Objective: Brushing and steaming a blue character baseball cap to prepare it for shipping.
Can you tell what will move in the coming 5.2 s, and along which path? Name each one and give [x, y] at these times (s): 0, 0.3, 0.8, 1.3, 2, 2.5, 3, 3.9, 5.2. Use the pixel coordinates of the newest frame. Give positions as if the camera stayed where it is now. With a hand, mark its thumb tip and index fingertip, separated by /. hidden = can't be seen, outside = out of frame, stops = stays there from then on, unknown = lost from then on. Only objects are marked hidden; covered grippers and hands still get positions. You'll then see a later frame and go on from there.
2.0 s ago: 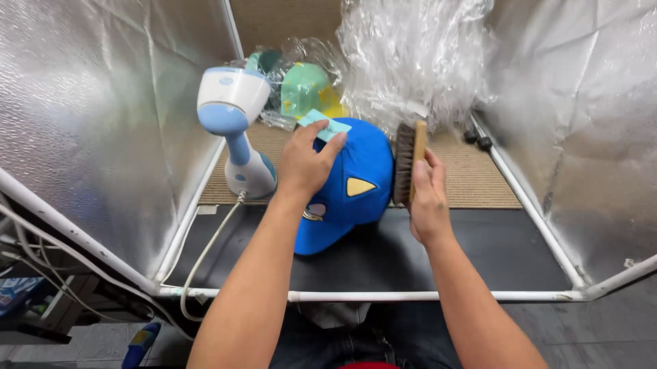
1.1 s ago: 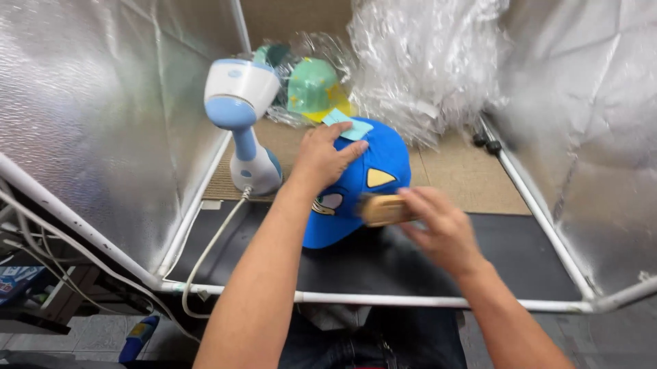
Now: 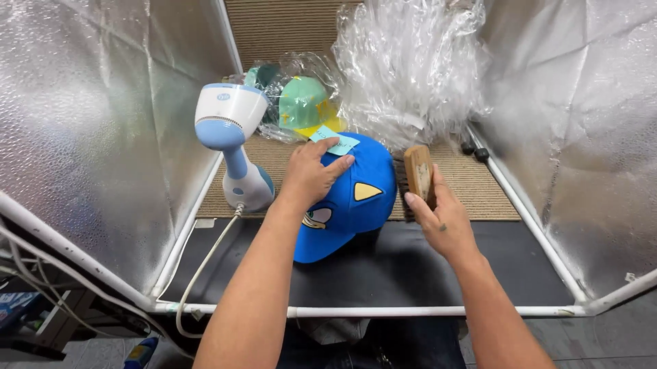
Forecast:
blue character baseball cap: [349, 195] [337, 203] [344, 200] [348, 192] [339, 196] [346, 192] [345, 188] [347, 189] [363, 206]
wooden bristle brush: [418, 178] [364, 201] [402, 226] [414, 175] [356, 189] [415, 195] [405, 169] [400, 150] [402, 165]
left hand: [352, 155]/[336, 139] [355, 153]/[338, 139] [366, 166]/[329, 132] [348, 180]/[341, 175] [337, 177]/[329, 180] [343, 178]/[336, 184] [364, 184]/[339, 174] [369, 192]/[341, 162] [326, 236]/[318, 230]
right hand: [406, 191]/[433, 162] [362, 227]/[379, 180] [406, 254]/[421, 209] [410, 187]/[431, 148] [354, 215]/[360, 176] [414, 218]/[425, 186] [404, 162]/[403, 152] [394, 136]/[397, 138] [419, 183]/[416, 177]

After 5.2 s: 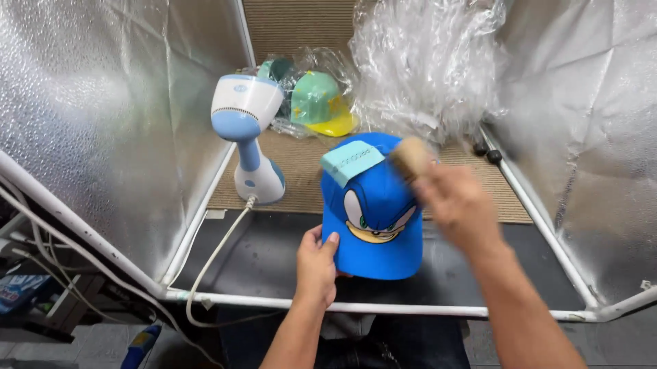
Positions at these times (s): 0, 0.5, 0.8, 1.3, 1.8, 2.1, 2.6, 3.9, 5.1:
blue character baseball cap: [372, 205] [378, 201] [378, 208] [377, 207] [379, 213] [377, 213] [386, 212] [393, 214] [387, 220]
wooden bristle brush: [415, 166] [335, 252] [445, 243] [475, 195] [455, 199] [457, 185] stops
white and blue handheld steamer: [248, 147] [248, 147] [248, 147] [248, 147] [248, 147] [248, 147] [248, 147] [248, 147] [320, 117]
left hand: [334, 234]/[325, 227] [335, 249]/[341, 244] [335, 248]/[342, 243] [334, 247]/[342, 246] [329, 252]/[338, 249] [325, 232]/[309, 215] [374, 174]/[364, 167] [297, 185]/[268, 174] [332, 133]/[331, 119]
right hand: [430, 185]/[428, 179] [339, 273]/[334, 246] [455, 267]/[456, 242] [475, 211]/[496, 187] [462, 191]/[457, 190] [444, 160]/[438, 157] [404, 149]/[389, 136] [423, 167]/[399, 142] [381, 182]/[402, 153]

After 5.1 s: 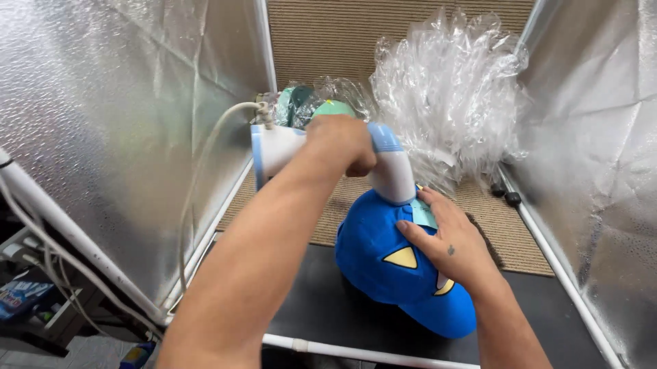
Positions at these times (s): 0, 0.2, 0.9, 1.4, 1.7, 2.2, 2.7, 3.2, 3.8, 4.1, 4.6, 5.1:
white and blue handheld steamer: [339, 152] [332, 148] [327, 138] [310, 153] [305, 162] [312, 171] [315, 191] [316, 165] [344, 138] [278, 186] [271, 279] [302, 314]
left hand: [349, 167]/[349, 152] [346, 168]/[343, 153] [344, 160]/[344, 159] [324, 181]/[323, 162] [328, 172]/[327, 158] [336, 180]/[336, 175] [341, 200]/[337, 192] [340, 168]/[335, 162] [359, 159]/[365, 156] [306, 195]/[301, 179] [316, 266]/[293, 247] [326, 288]/[320, 305]
right hand: [397, 223]/[419, 192] [398, 224]/[419, 191] [398, 222]/[421, 195] [400, 224]/[420, 198] [407, 215]/[417, 198] [411, 214]/[416, 196] [416, 212]/[417, 195] [415, 214]/[416, 198] [419, 216]/[419, 196] [417, 217]/[416, 199] [409, 208]/[412, 191] [410, 208]/[411, 190]

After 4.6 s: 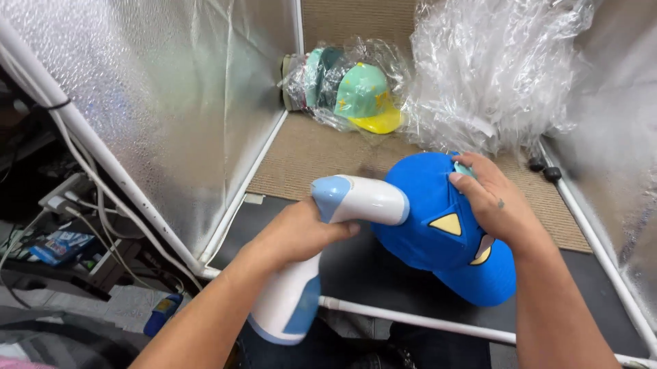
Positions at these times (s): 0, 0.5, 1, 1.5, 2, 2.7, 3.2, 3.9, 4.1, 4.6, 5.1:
white and blue handheld steamer: [313, 236] [339, 271] [367, 302] [385, 316] [391, 316] [363, 309] [336, 287] [330, 276] [329, 270] [325, 215] [318, 209]
left hand: [358, 225]/[330, 208] [362, 250]/[355, 266] [385, 283]/[372, 271] [410, 303]/[382, 287] [415, 317]/[374, 303] [384, 322]/[363, 300] [353, 288]/[326, 279] [349, 277]/[323, 264] [346, 277]/[323, 251] [362, 216]/[329, 194] [360, 201]/[327, 182]
right hand: [453, 173]/[454, 157] [454, 173]/[452, 156] [452, 172]/[450, 157] [452, 172]/[450, 157] [451, 173]/[450, 159] [449, 173]/[446, 160] [451, 174]/[449, 162] [451, 173]/[448, 161] [453, 173]/[451, 160] [452, 171]/[447, 168] [450, 171]/[443, 167]

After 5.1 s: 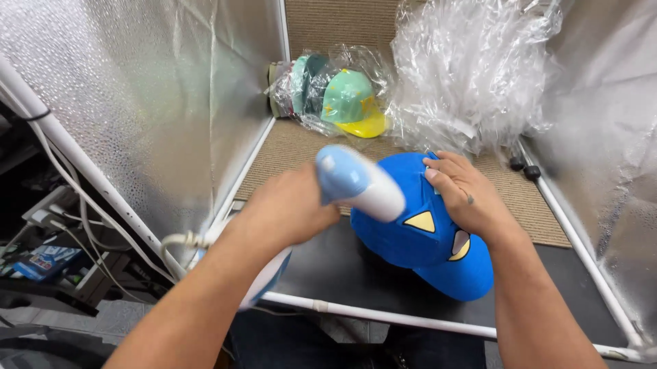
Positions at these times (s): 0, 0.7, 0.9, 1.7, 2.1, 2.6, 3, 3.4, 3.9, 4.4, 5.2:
blue character baseball cap: [419, 223] [424, 222] [421, 224] [411, 230] [413, 231] [420, 232] [428, 254] [422, 232] [414, 225] [414, 228] [381, 233]
white and blue handheld steamer: [303, 213] [303, 263] [303, 212] [290, 191] [316, 152] [307, 173] [330, 206] [297, 270] [333, 305] [292, 292] [263, 215]
left hand: [343, 204]/[311, 187] [335, 249]/[307, 234] [341, 199]/[309, 181] [308, 201]/[305, 196] [337, 162]/[331, 151] [335, 179]/[325, 173] [355, 200]/[359, 198] [315, 254]/[320, 240] [363, 309]/[369, 274] [319, 313]/[314, 282] [292, 229]/[274, 212]
right hand: [431, 172]/[425, 168] [423, 183]/[417, 169] [424, 182]/[415, 164] [429, 183]/[412, 177] [427, 181]/[412, 173] [433, 181]/[415, 171] [434, 179]/[415, 175] [434, 183]/[414, 177] [429, 180]/[414, 177] [418, 182]/[411, 173] [400, 177]/[424, 152]

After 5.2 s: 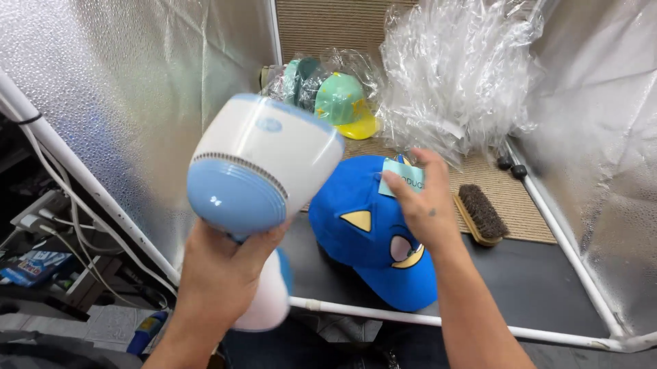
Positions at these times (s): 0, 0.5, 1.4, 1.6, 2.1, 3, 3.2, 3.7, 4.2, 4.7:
blue character baseball cap: [372, 228] [358, 219] [374, 211] [373, 211] [412, 194] [400, 195] [392, 199] [371, 204] [386, 203] [387, 211]
white and blue handheld steamer: [255, 210] [462, 212] [507, 237] [492, 239] [367, 209] [333, 207] [334, 200] [287, 203] [303, 187] [315, 165]
left hand: [284, 223]/[266, 207] [483, 230]/[468, 199] [356, 181]/[323, 155] [352, 172]/[333, 147] [387, 224]/[360, 194] [347, 215]/[333, 182] [342, 202]/[336, 174] [308, 204]/[290, 175] [332, 189]/[316, 168] [334, 159]/[333, 162]
right hand: [389, 173]/[412, 149] [460, 284]/[479, 214] [507, 216]/[502, 204] [490, 220]/[483, 204] [410, 232]/[369, 188] [457, 151]/[430, 162] [453, 178]/[438, 185] [396, 189]/[395, 157] [394, 135]/[422, 130] [397, 136]/[419, 137]

